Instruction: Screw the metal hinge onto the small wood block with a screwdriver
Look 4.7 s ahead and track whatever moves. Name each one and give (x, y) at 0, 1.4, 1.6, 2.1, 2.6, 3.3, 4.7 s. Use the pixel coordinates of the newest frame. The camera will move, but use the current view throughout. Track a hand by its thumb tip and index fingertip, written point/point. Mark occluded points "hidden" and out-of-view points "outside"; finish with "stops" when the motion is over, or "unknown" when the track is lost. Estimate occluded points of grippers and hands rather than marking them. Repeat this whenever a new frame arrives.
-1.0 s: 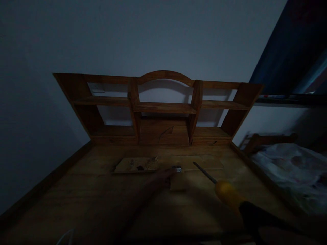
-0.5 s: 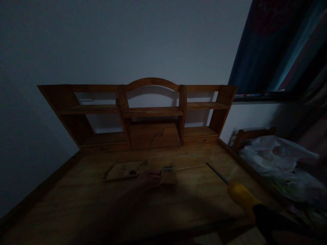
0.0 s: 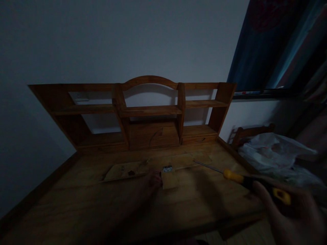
yellow and black screwdriver: (243, 180) (216, 186) (217, 187) (216, 187) (216, 186) (215, 187) (250, 204)
small wood block with metal hinge: (169, 179) (166, 160) (169, 169) (171, 175) (170, 177) (169, 179) (199, 173)
long wooden plank: (159, 165) (159, 165) (159, 165) (159, 165) (159, 165) (159, 165) (190, 155)
left hand: (160, 184)/(162, 173) (167, 158)/(164, 155) (164, 173)/(168, 170) (162, 179)/(167, 178) unknown
right hand: (254, 185)/(270, 184) (227, 185)/(231, 186) (227, 186)/(230, 186) (227, 187)/(229, 187) (227, 188)/(229, 186) (228, 187)/(228, 187) (264, 214)/(254, 200)

